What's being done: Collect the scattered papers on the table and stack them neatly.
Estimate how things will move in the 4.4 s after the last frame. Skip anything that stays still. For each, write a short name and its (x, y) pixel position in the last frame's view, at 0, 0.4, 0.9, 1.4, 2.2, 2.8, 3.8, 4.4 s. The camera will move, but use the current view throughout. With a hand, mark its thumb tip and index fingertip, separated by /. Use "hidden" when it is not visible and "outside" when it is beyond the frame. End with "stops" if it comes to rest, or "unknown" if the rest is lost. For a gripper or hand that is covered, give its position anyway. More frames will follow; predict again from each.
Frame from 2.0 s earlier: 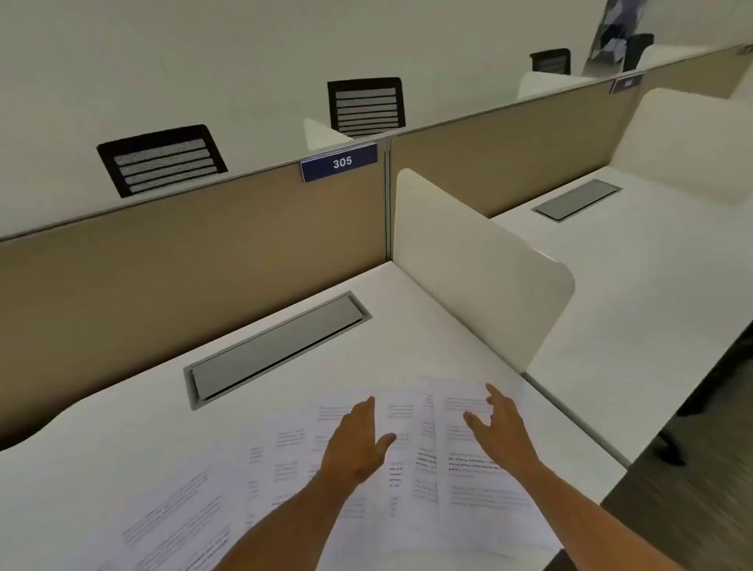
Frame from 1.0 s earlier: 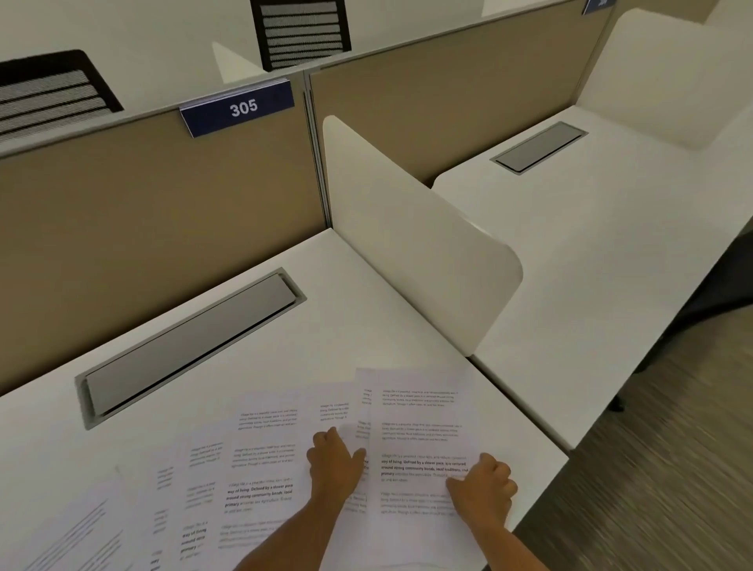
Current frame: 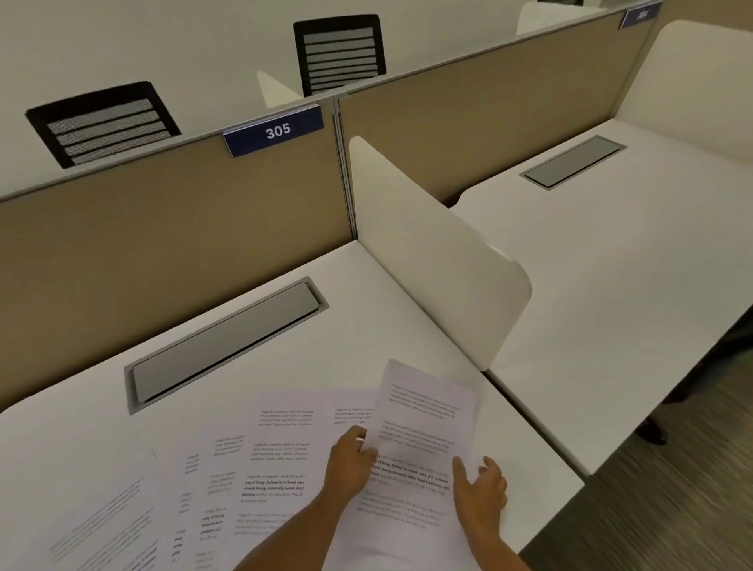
stack of printed papers: (412, 469) (403, 438) (362, 480) (362, 467) (355, 470) (350, 463) (294, 471) (289, 465)
left hand: (372, 450)/(374, 442) (369, 429)/(370, 417) (316, 475)/(318, 475) (323, 462)/(309, 451) (320, 464)/(299, 457) (312, 463)/(313, 445) (257, 476)/(260, 459) (256, 462)/(238, 453)
right hand: (454, 460)/(484, 460) (445, 433)/(439, 430) (399, 487)/(399, 495) (392, 475)/(410, 470) (379, 479)/(428, 464) (371, 473)/(394, 474) (318, 480)/(319, 474) (318, 461)/(334, 448)

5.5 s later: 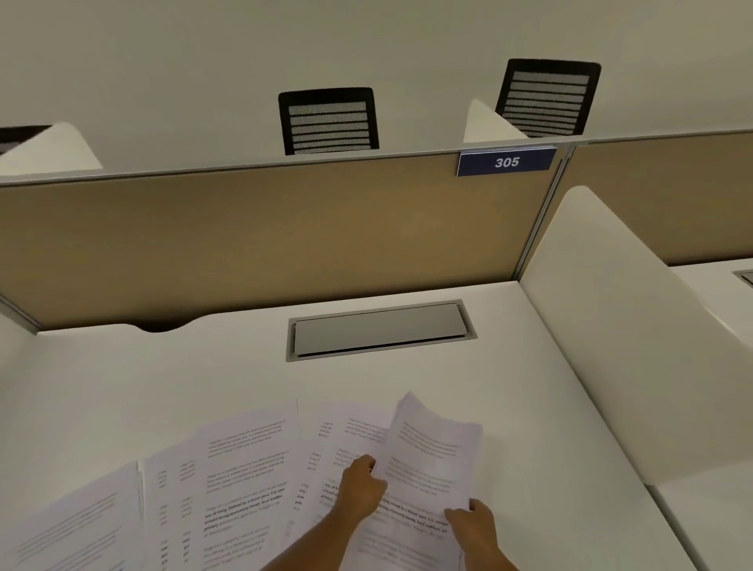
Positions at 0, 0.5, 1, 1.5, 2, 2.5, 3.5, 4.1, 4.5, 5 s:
stack of printed papers: (414, 494) (372, 503) (358, 492) (357, 495) (352, 497) (353, 499) (325, 518) (255, 534) (232, 527) (246, 512)
left hand: (380, 486)/(381, 485) (339, 489)/(337, 470) (334, 480)/(324, 461) (320, 475)/(301, 463) (320, 471)/(294, 461) (318, 486)/(312, 465) (278, 536)/(270, 518) (200, 540)/(199, 512) (187, 531)/(187, 508) (202, 494)/(175, 502)
right hand: (445, 516)/(447, 509) (404, 517)/(400, 503) (384, 510)/(376, 494) (384, 489)/(413, 479) (378, 485)/(401, 483) (383, 485)/(406, 496) (374, 513)/(366, 495) (302, 495)/(294, 481) (265, 493)/(255, 492) (266, 478)/(293, 455)

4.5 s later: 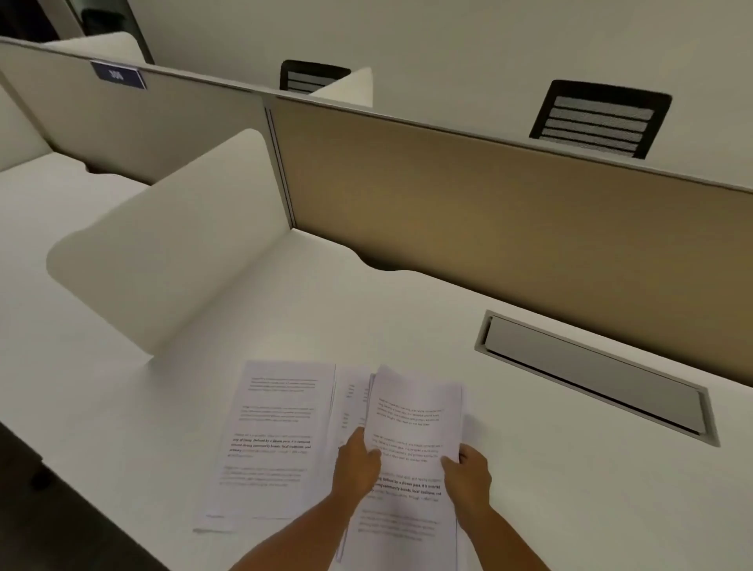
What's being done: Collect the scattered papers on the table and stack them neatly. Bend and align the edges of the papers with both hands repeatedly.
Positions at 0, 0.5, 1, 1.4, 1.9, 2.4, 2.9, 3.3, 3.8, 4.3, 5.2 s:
stack of printed papers: (409, 473) (413, 465) (408, 458) (396, 454) (396, 462) (396, 463) (326, 463) (277, 443) (275, 445) (280, 449) (361, 412)
left hand: (375, 451)/(376, 431) (385, 426)/(357, 417) (383, 425)/(354, 413) (367, 421)/(344, 411) (365, 427)/(351, 417) (370, 431)/(360, 417) (297, 436)/(295, 416) (245, 411)/(245, 403) (244, 422)/(237, 416) (250, 424)/(239, 415) (318, 416)/(313, 393)
right hand: (446, 464)/(438, 457) (439, 449)/(463, 442) (429, 440)/(447, 428) (419, 429)/(451, 424) (420, 442)/(432, 433) (423, 448)/(432, 431) (362, 449)/(366, 434) (309, 425)/(313, 417) (301, 417)/(319, 413) (301, 427)/(314, 430) (394, 411)/(401, 394)

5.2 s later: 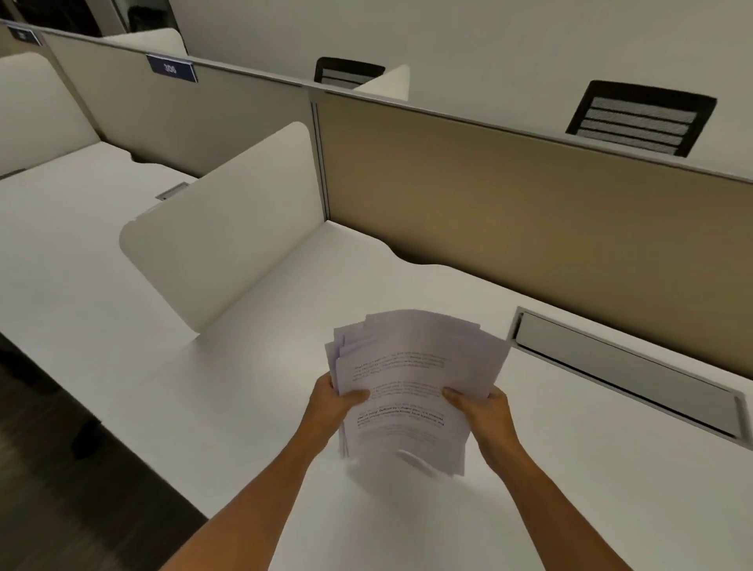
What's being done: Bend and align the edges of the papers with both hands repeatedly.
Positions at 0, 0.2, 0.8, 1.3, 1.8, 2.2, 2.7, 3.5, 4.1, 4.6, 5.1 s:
stack of printed papers: (409, 392) (448, 398) (477, 415) (485, 419) (495, 418) (499, 422) (499, 421) (495, 428) (526, 463) (518, 445) (514, 437)
left hand: (369, 393)/(362, 372) (407, 396)/(398, 372) (443, 393)/(430, 374) (455, 401)/(446, 377) (466, 399)/(456, 383) (471, 405)/(466, 387) (464, 403)/(465, 389) (459, 421)/(462, 406) (498, 403)/(504, 403) (462, 392)/(458, 392) (453, 410)/(455, 399)
right hand: (442, 394)/(448, 378) (484, 405)/(491, 388) (524, 413)/(525, 391) (524, 415)/(529, 394) (531, 412)/(529, 398) (528, 415)/(527, 403) (530, 423)/(529, 411) (527, 433)/(522, 421) (531, 427)/(518, 417) (611, 472)/(595, 455) (577, 468)/(579, 451)

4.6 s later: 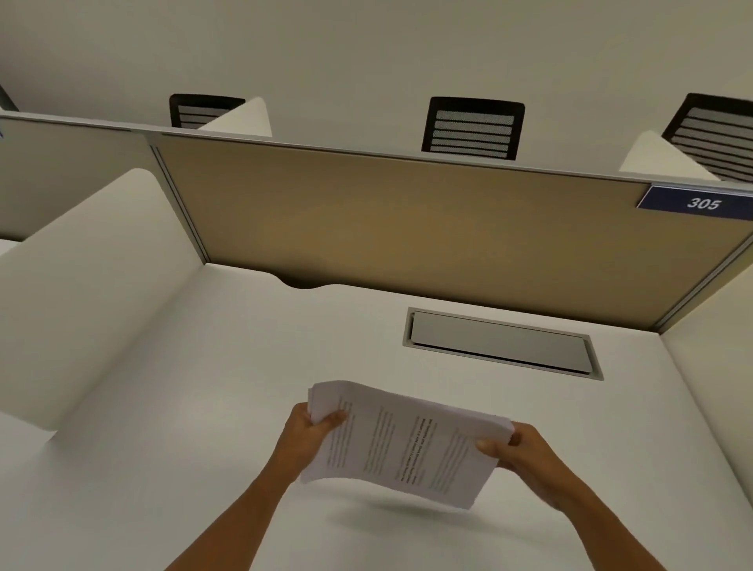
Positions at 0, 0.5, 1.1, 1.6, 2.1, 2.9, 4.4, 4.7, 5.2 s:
stack of printed papers: (402, 445) (403, 437) (397, 452) (398, 456) (397, 453) (395, 456) (409, 430) (408, 436) (404, 428)
left hand: (344, 411)/(343, 412) (344, 431)/(343, 419) (338, 449)/(337, 432) (339, 451)/(339, 435) (337, 451)/(339, 434) (334, 460)/(336, 445) (377, 412)/(380, 408) (385, 424)/(377, 398) (380, 409)/(373, 398)
right hand: (477, 443)/(468, 431) (460, 447)/(457, 431) (449, 461)/(453, 446) (455, 466)/(452, 455) (459, 460)/(452, 451) (455, 463)/(449, 463) (452, 424)/(443, 422) (437, 429)/(433, 409) (430, 421)/(428, 403)

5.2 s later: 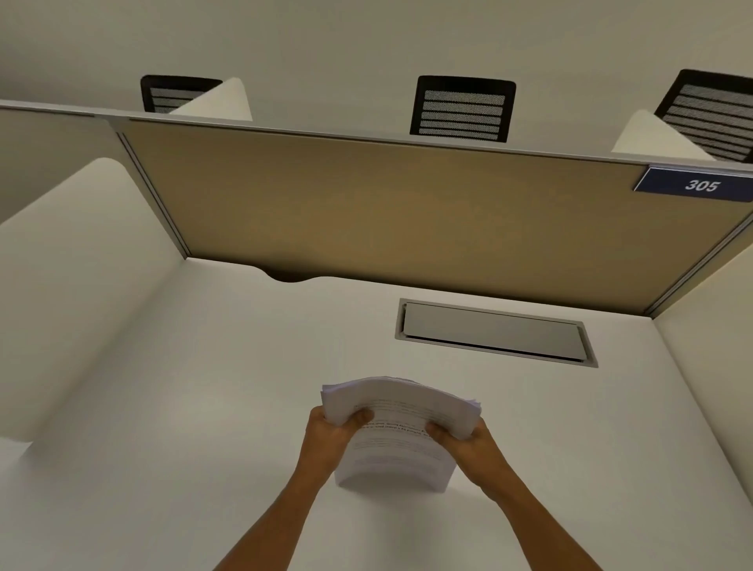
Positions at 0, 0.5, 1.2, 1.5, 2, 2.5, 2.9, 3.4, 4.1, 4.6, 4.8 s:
stack of printed papers: (399, 430) (400, 433) (398, 438) (402, 435) (422, 463) (385, 444) (386, 440) (385, 439) (387, 441) (386, 458) (391, 466)
left hand: (373, 412)/(365, 399) (371, 428)/(367, 410) (365, 445)/(364, 432) (348, 405)/(281, 346) (376, 421)/(389, 414) (331, 424)/(329, 424) (334, 436)/(332, 426) (333, 447)/(328, 433) (330, 454)/(330, 438) (329, 452)/(326, 444) (318, 463)/(314, 450)
right hand: (426, 421)/(423, 402) (426, 426)/(424, 403) (426, 444)/(420, 434) (431, 430)/(426, 424) (427, 441)/(424, 429) (463, 453)/(456, 451) (446, 450)/(439, 447) (444, 450)/(433, 446) (447, 450)/(440, 438) (443, 442)/(439, 441) (440, 434)/(436, 433)

